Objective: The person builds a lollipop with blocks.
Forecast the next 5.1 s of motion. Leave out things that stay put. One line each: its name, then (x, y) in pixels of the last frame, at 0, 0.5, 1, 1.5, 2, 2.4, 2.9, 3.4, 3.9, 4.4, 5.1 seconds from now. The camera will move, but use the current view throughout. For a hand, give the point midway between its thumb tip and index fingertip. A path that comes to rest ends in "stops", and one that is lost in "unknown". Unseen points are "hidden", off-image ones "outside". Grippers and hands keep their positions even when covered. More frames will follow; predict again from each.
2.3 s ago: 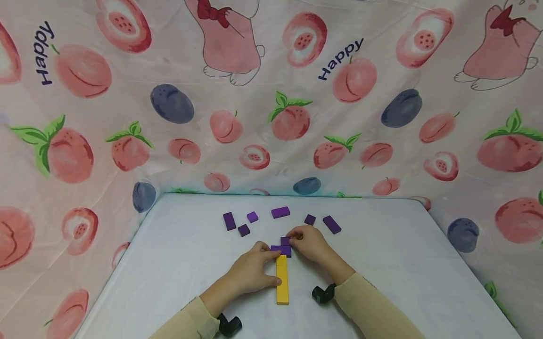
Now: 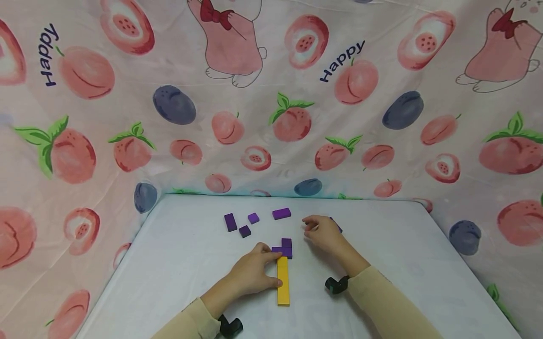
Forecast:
small dark purple square block: (311, 221) (311, 221) (311, 221) (311, 221) (311, 220) (311, 221) (308, 223) (303, 225) (298, 227) (292, 230) (289, 232)
right hand: (305, 227) (311, 224) (314, 221) (315, 221) (315, 222) (314, 222) (312, 223) (306, 225) (301, 227) (295, 229) (291, 232)

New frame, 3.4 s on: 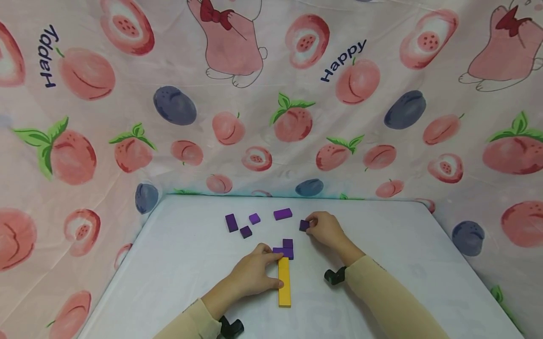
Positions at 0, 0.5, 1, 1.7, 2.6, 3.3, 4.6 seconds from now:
small dark purple square block: (305, 226) (299, 228) (293, 230) (290, 233) stops
right hand: (308, 225) (302, 227) (296, 230) (293, 233) stops

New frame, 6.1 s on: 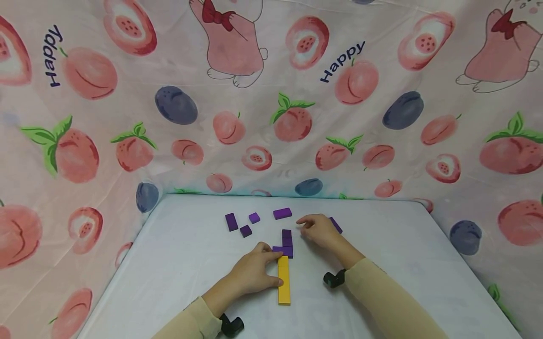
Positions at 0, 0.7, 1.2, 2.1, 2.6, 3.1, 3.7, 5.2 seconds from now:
dark purple rectangular block: (335, 225) (335, 225) (335, 225) (335, 225) (333, 225) (332, 226) (331, 225) (316, 233)
right hand: (300, 227) (311, 224) (318, 222) (331, 222) (335, 225) (334, 227) (332, 227) (317, 234)

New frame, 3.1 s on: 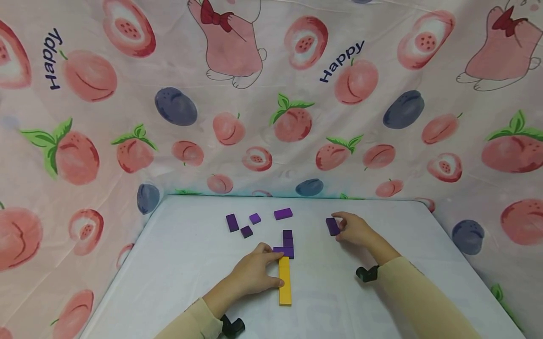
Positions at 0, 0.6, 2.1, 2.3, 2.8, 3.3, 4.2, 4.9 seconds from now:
dark purple rectangular block: (333, 226) (331, 226) (317, 233) (313, 234) (307, 236) (301, 237) (297, 238) (297, 239)
right hand: (335, 227) (333, 228) (318, 234) (315, 235) (308, 237) (302, 238) (298, 240) (298, 241)

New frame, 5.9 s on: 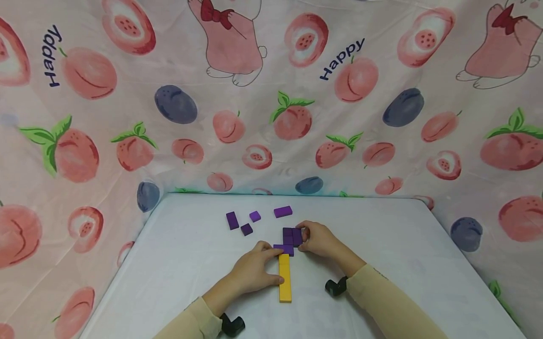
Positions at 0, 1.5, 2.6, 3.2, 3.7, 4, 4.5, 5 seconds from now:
small dark purple square block: (246, 230) (246, 230) (246, 230) (246, 230) (247, 229) (246, 229) (249, 232) (258, 234)
left hand: (286, 264) (279, 255) (255, 233) (249, 230) (249, 230) (248, 231) (249, 233) (257, 235)

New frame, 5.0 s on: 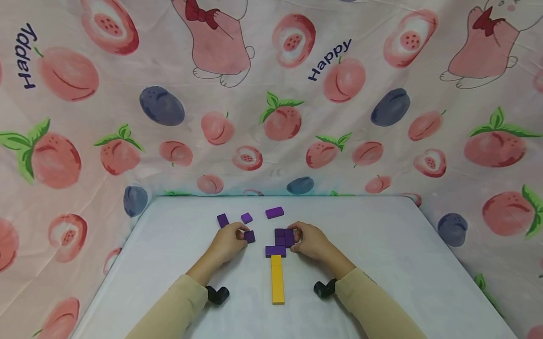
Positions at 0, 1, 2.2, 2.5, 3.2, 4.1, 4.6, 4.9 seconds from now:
small dark purple square block: (249, 236) (261, 238) (267, 239) stops
left hand: (249, 237) (260, 237) (264, 236) (266, 237) (269, 238) (268, 237) (265, 232) (262, 229)

